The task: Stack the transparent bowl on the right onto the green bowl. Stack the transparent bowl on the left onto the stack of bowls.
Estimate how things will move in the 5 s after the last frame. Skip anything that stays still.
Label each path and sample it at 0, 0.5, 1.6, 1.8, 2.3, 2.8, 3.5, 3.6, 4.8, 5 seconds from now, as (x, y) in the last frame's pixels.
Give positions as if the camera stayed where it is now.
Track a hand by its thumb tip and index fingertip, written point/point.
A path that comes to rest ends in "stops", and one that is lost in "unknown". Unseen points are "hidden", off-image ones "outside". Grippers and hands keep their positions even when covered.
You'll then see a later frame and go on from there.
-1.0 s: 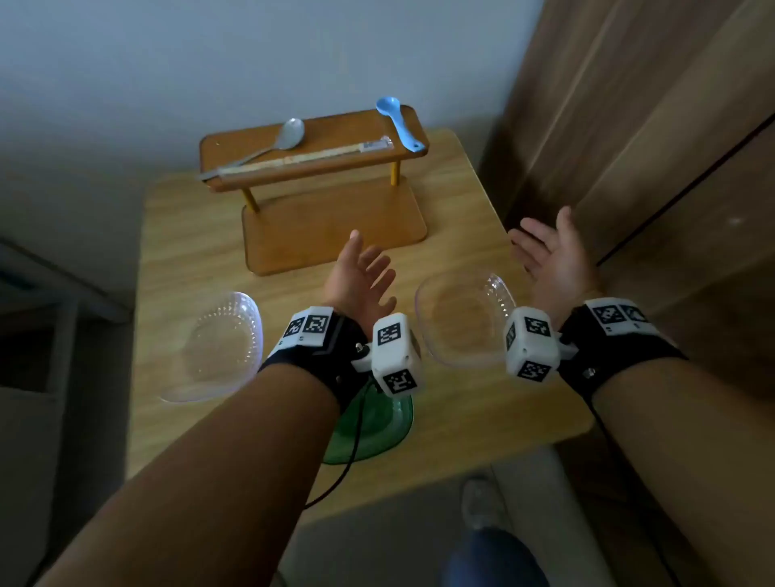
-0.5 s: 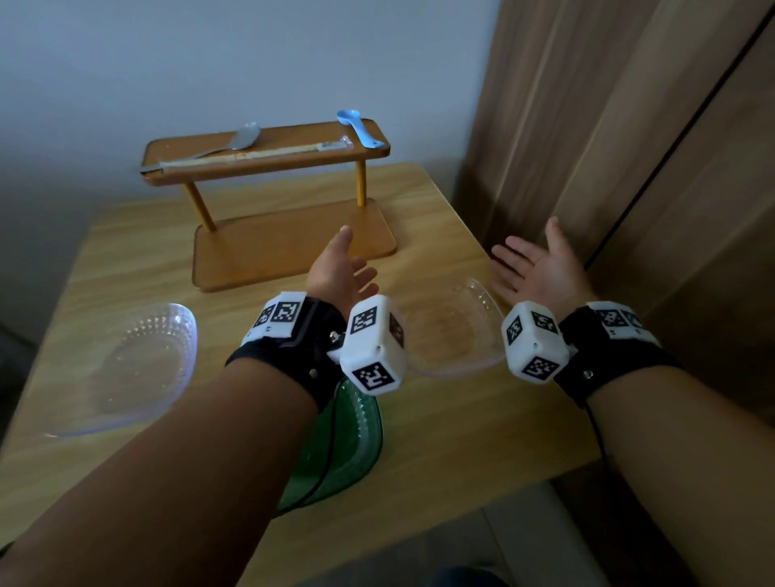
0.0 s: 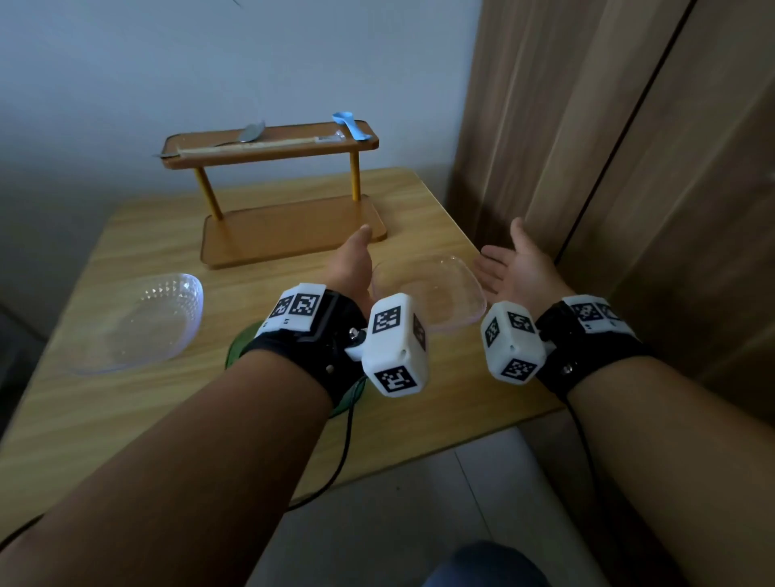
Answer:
transparent plastic bowl: (429, 294) (425, 292) (275, 352) (280, 366) (279, 382) (261, 382) (203, 380) stops
left hand: (373, 227)/(362, 251) (370, 242)/(367, 264) (216, 302)/(225, 324) (220, 314)/(230, 328) (224, 333)/(233, 343) (208, 330)/(220, 348) (62, 271)/(103, 291) (38, 272)/(73, 290) (35, 307)/(69, 327) (38, 315)/(62, 323)
right hand: (514, 219)/(481, 252) (498, 230)/(468, 266) (346, 274)/(329, 326) (329, 283)/(337, 315) (332, 293)/(351, 315) (325, 288)/(342, 312) (221, 198)/(255, 245) (202, 207)/(236, 249) (104, 252)/(173, 290) (132, 250)/(175, 289)

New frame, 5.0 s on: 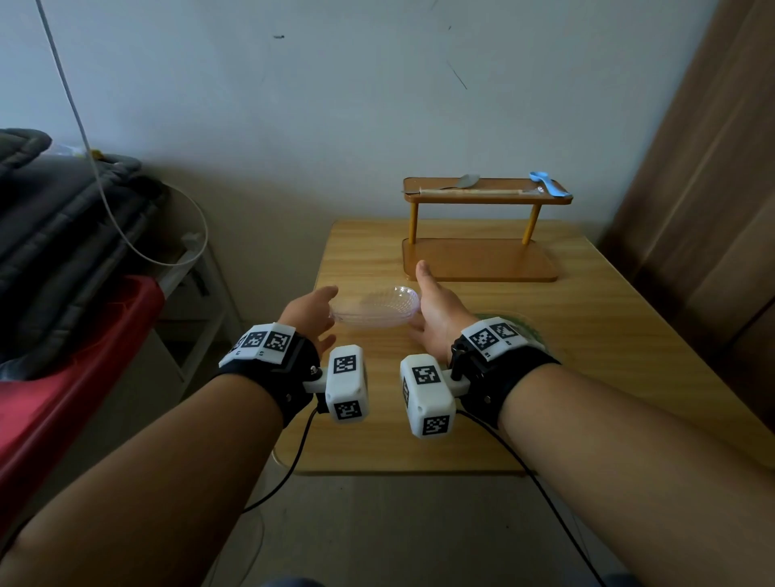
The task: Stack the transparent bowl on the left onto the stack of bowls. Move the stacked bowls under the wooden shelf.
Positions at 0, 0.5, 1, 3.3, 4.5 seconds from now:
transparent plastic bowl: (511, 334) (511, 334) (511, 334) (510, 319) (490, 237)
transparent plastic bowl: (374, 306) (406, 299) (496, 312) (500, 313) (485, 239)
green plastic bowl: (511, 339) (511, 339) (511, 339) (496, 322) (483, 248)
left hand: (339, 288)/(335, 298) (354, 290)/(357, 297) (430, 301)/(439, 312) (454, 324)/(446, 317) (455, 259)/(452, 246)
right hand: (413, 255)/(408, 288) (452, 282)/(447, 290) (537, 299)/(523, 314) (535, 325)/(524, 334) (509, 250)/(507, 249)

